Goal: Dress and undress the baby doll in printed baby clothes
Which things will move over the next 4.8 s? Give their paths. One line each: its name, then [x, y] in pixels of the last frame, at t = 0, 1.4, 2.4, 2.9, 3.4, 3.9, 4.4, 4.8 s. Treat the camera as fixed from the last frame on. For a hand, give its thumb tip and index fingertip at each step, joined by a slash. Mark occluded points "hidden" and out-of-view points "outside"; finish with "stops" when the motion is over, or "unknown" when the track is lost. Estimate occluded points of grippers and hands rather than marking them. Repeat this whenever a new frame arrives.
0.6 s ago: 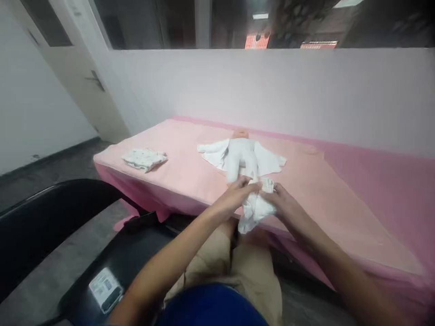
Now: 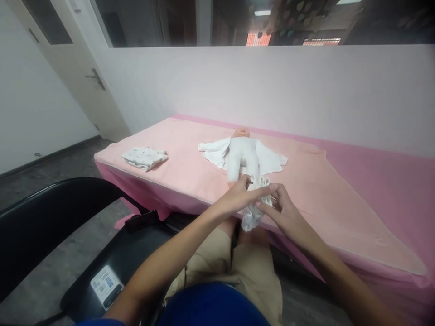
white printed baby pants: [255, 205] [225, 197] [167, 144] stops
white printed long-sleeved baby shirt: [262, 158] [262, 158] [262, 158] [229, 158] [229, 158] [248, 155] [231, 159] [233, 160]
left hand: [275, 190]/[264, 181] [212, 176]/[213, 176] [166, 137]/[162, 134] [227, 151]/[224, 144] [223, 149]/[223, 143] [222, 147]/[222, 144] [218, 147]/[219, 145] [217, 148]/[217, 147]
right hand: [256, 199]/[262, 193] [236, 203]/[232, 198] [181, 145]/[183, 144] [227, 150]/[230, 141] [227, 149]/[229, 141] [225, 147]/[230, 140] [233, 144]/[237, 137] [241, 143]/[244, 135]

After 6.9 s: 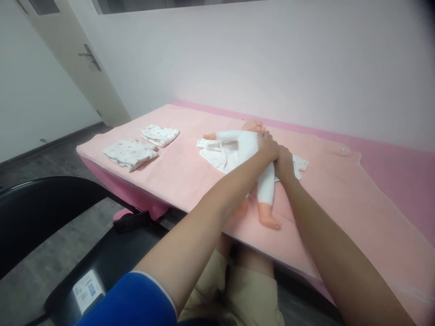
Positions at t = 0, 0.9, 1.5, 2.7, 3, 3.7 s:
baby doll with white body: [251, 149] [247, 151] [248, 153] [242, 154] stops
white printed long-sleeved baby shirt: [231, 157] [227, 158] [228, 159] [264, 164] [265, 163] [266, 160]
left hand: [274, 151]/[275, 147] [269, 149]/[266, 139] [262, 144]/[261, 137] [257, 140]/[253, 131] [259, 142]/[257, 134] [261, 144]/[260, 135]
right hand: [272, 155]/[270, 148] [276, 154]/[277, 153] [277, 159]/[282, 150] [278, 159]/[283, 152] unknown

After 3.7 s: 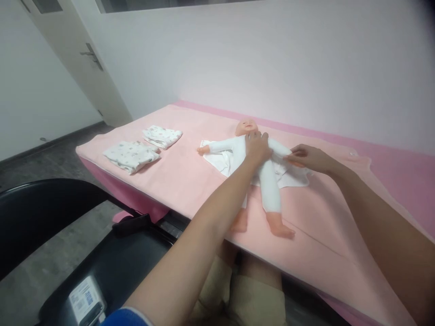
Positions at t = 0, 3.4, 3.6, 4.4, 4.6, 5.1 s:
baby doll with white body: [250, 156] outside stops
white printed long-sleeved baby shirt: [277, 172] [277, 172] [273, 159] [258, 166] [261, 166] [263, 208]
left hand: [269, 147]/[267, 138] [340, 188]/[336, 174] [283, 180]/[284, 172] [226, 167]/[229, 166] [220, 168]/[227, 166] [207, 199]/[210, 198]
right hand: [286, 158]/[291, 156] outside [395, 198]/[386, 184] [293, 183]/[292, 185] [302, 187]/[300, 191] [319, 238]/[317, 241]

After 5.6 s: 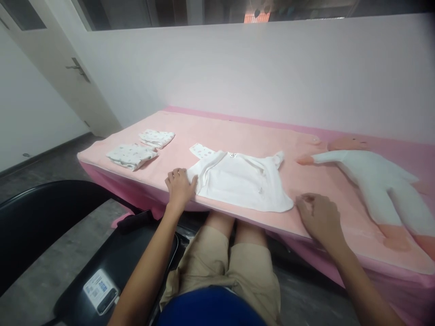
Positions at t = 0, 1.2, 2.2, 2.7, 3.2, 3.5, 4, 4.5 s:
left hand: [195, 176]/[187, 172] [228, 199]/[229, 189] [197, 152]/[196, 148] [198, 147]/[193, 146] [190, 144]/[185, 140] [188, 147]/[187, 144] [246, 158]/[240, 158] [254, 160]/[248, 162]
right hand: [297, 199]/[301, 198] [249, 208]/[246, 195] [285, 165]/[287, 157] unknown

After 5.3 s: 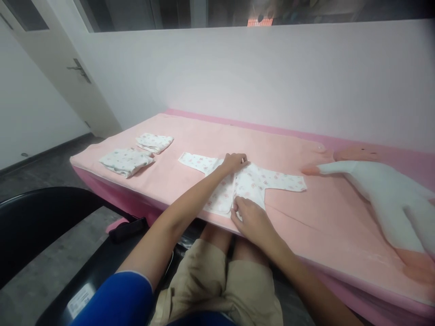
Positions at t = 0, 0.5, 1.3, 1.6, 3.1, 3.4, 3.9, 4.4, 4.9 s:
left hand: [250, 163]/[245, 164] [241, 169]/[238, 168] [254, 166]/[247, 167] [252, 165]/[248, 166] [237, 200]/[243, 202] [236, 198]/[240, 202] [230, 223]/[244, 212] [230, 239]/[243, 221] [210, 223]/[219, 207]
right hand: [237, 210]/[237, 213] [240, 217]/[238, 216] [263, 226]/[253, 212] [266, 230]/[255, 220] [269, 224]/[267, 220] [270, 224]/[263, 222] [260, 214]/[256, 210] [227, 170]/[232, 170] [225, 165]/[232, 165]

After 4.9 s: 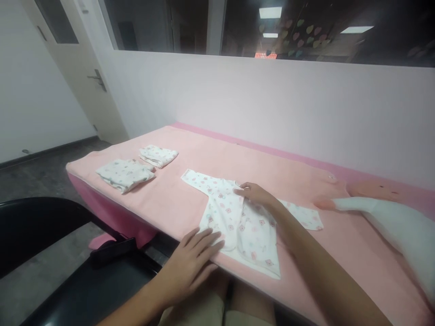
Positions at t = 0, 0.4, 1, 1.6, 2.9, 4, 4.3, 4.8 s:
left hand: [213, 265]/[226, 244] [218, 251]/[221, 242] [213, 243]/[215, 245] [207, 235]/[214, 232] [249, 213]/[254, 204] [262, 195]/[266, 187] [263, 201]/[267, 191] unknown
right hand: [234, 190]/[240, 190] [230, 196]/[234, 195] [237, 199]/[240, 192] [237, 194]/[237, 188] [313, 211]/[314, 206] [316, 212]/[322, 221] [322, 209]/[323, 218] [253, 173]/[254, 180]

